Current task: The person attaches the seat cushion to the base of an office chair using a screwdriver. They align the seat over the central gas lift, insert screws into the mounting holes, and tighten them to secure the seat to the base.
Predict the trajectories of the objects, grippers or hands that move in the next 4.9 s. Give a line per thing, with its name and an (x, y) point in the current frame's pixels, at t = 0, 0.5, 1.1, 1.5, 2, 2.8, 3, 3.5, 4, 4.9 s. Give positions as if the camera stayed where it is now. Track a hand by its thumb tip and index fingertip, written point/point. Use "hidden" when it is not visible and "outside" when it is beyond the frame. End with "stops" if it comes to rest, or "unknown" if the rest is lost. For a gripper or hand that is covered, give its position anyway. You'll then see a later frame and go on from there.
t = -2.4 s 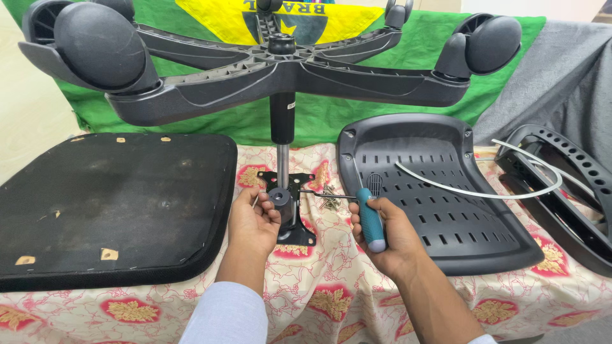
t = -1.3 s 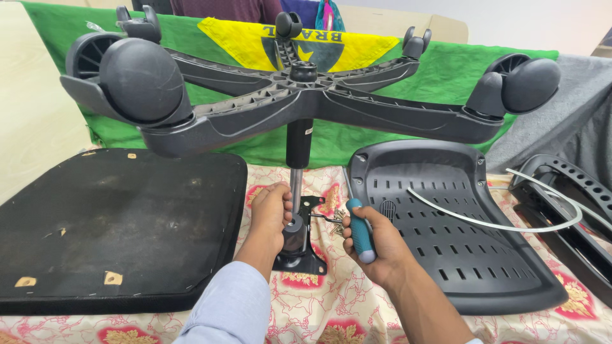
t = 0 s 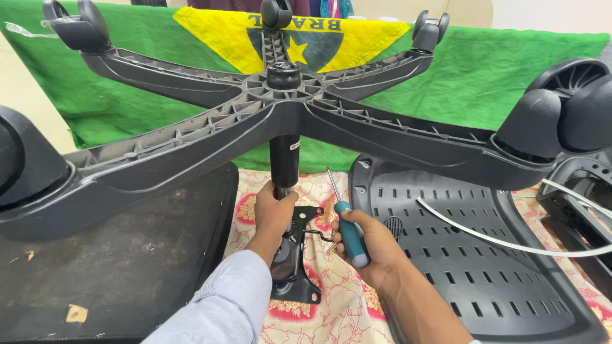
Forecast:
teal-handled screwdriver: (346, 225) (340, 212) (330, 209) (328, 201) (316, 193) (281, 176) (222, 170) (46, 161) outside (11, 159)
wheeled chair base with gas lift and mounting plate: (285, 122) (284, 118) (284, 120) (286, 121) (286, 111) (214, 69) (151, 55) outside outside outside
left hand: (295, 195)/(288, 188) (294, 195)/(289, 181) (298, 184)/(293, 183) (301, 192)/(292, 187) (302, 182)/(297, 180) (274, 165)/(279, 171) (224, 165)/(231, 165) (76, 157)/(86, 162) (32, 151)/(44, 150) (56, 166)/(66, 162)
right hand: (346, 214)/(339, 220) (338, 201)/(332, 202) (329, 198)/(324, 200) (324, 191)/(322, 192) (305, 197)/(311, 188) (266, 192)/(272, 162) (203, 188)/(211, 157) (19, 178)/(44, 142) outside outside/(18, 132)

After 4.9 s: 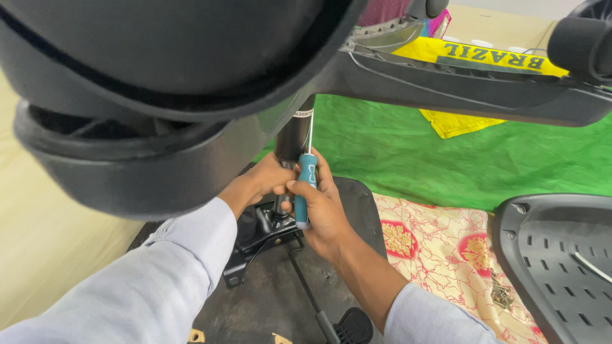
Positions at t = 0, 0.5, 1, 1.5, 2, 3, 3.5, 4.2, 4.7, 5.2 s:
teal-handled screwdriver: (307, 172) (355, 198) (350, 207) (328, 216) (325, 237) (310, 254) (309, 249) (361, 252) (354, 248) (353, 243)
wheeled chair base with gas lift and mounting plate: (301, 91) (311, 83) (317, 87) (309, 97) (289, 102) (274, 77) (271, 90) (270, 98) (270, 95) (269, 102)
left hand: (298, 178)/(302, 174) (265, 214)/(249, 180) (267, 260)/(229, 229) (260, 259)/(237, 246) (243, 259)/(226, 228) (229, 255)/(217, 258) (220, 264)/(216, 256) (213, 266)/(200, 243) (217, 258)/(205, 242) (217, 259)/(206, 243)
right hand: (290, 184)/(305, 146) (338, 210)/(342, 203) (339, 227)/(349, 214) (322, 235)/(324, 221) (318, 262)/(320, 247) (313, 267)/(314, 257) (309, 265)/(310, 254) (338, 260)/(349, 258) (329, 256)/(343, 254) (328, 257)/(342, 254)

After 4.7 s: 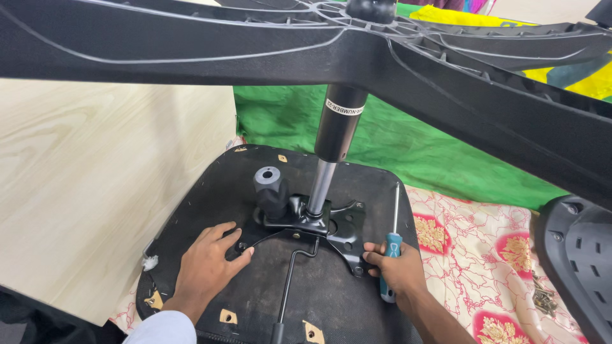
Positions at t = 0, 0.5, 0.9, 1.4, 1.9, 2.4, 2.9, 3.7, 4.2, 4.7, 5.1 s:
teal-handled screwdriver: (393, 247) (392, 243) (393, 243) (388, 247) (377, 248) (366, 243) (382, 250) (579, 284) (567, 299) (590, 298) (577, 304)
wheeled chair base with gas lift and mounting plate: (350, 75) (346, 83) (345, 84) (332, 85) (338, 86) (345, 83) (370, 85) (581, 109) stops
left hand: (250, 251)/(237, 233) (249, 251)/(237, 234) (249, 255)/(238, 237) (254, 248)/(234, 237) (258, 248)/(237, 235) (256, 249)/(236, 235) (252, 252)/(237, 234) (321, 264)/(298, 240) (378, 290)/(360, 259) (458, 327)/(444, 294) (445, 324)/(443, 310)
right hand: (366, 255)/(381, 253) (364, 255)/(379, 253) (365, 253)/(379, 251) (354, 257)/(374, 256) (348, 270)/(371, 258) (347, 271)/(367, 256) (359, 258)/(374, 262) (580, 300)/(577, 288) (583, 326)/(574, 302) (592, 316)/(586, 309) (588, 330)/(583, 314)

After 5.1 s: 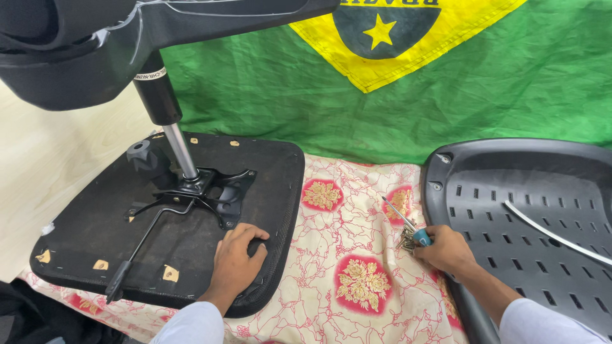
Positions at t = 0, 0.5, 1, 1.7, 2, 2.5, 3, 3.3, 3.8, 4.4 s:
teal-handled screwdriver: (419, 235) (409, 242) (439, 225) (386, 238) (351, 240) (339, 253) (344, 258) stops
metal screw: hidden hidden hidden (364, 240) (326, 247) (237, 229) (243, 233) (243, 231) (243, 231) (246, 236)
left hand: (263, 248)/(265, 238) (263, 248)/(267, 240) (263, 248)/(266, 242) (331, 252)/(335, 230) (331, 253)/(331, 241) (246, 232)/(243, 224) (249, 237)/(247, 232) (248, 233)/(246, 233) (248, 233)/(245, 235) (253, 241)/(249, 237)
right hand: (414, 253)/(420, 243) (410, 255)/(413, 240) (429, 233)/(433, 229) (364, 240)/(369, 235) (329, 246)/(334, 242) (332, 252)/(343, 245) (420, 227)/(420, 223) (428, 254)/(432, 241) (419, 257)/(422, 255) (380, 236)/(376, 232)

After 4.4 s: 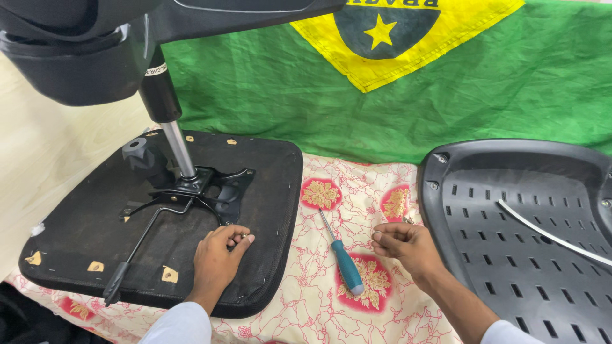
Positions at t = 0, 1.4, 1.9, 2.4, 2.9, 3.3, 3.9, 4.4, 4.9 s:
teal-handled screwdriver: (342, 257) (342, 257) (342, 257) (342, 257) (342, 257) (350, 249) (347, 251) (327, 217) (247, 196)
metal screw: (245, 236) (273, 249) (248, 249) (196, 218) (204, 212) (219, 210) (229, 219) (224, 221) (220, 222)
left hand: (252, 241)/(247, 238) (273, 245)/(272, 231) (244, 251)/(244, 240) (188, 214)/(201, 216) (199, 211)/(206, 203) (213, 208)/(222, 204) (225, 216)/(231, 214) (221, 217)/(227, 216) (216, 215)/(224, 211)
right hand: (379, 236)/(375, 232) (280, 262)/(280, 253) (254, 258)/(256, 248) (202, 226)/(207, 216) (220, 241)/(231, 217) (339, 266)/(349, 242) (341, 268)/(348, 241) (319, 232)/(332, 220) (230, 212)/(249, 192)

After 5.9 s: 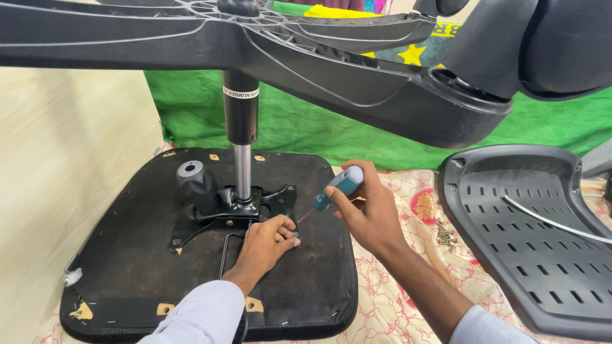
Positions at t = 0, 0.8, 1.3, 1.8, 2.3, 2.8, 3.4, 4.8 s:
teal-handled screwdriver: (333, 190) (321, 186) (324, 188) (311, 184) (302, 183) (305, 183) (303, 186) (292, 191)
right hand: (329, 189)/(343, 168) (313, 181)/(332, 165) (318, 181)/(335, 169) (304, 180)/(315, 137) (298, 168)/(298, 143) (298, 164)/(301, 142) (297, 172)/(295, 143) (287, 173)/(280, 146)

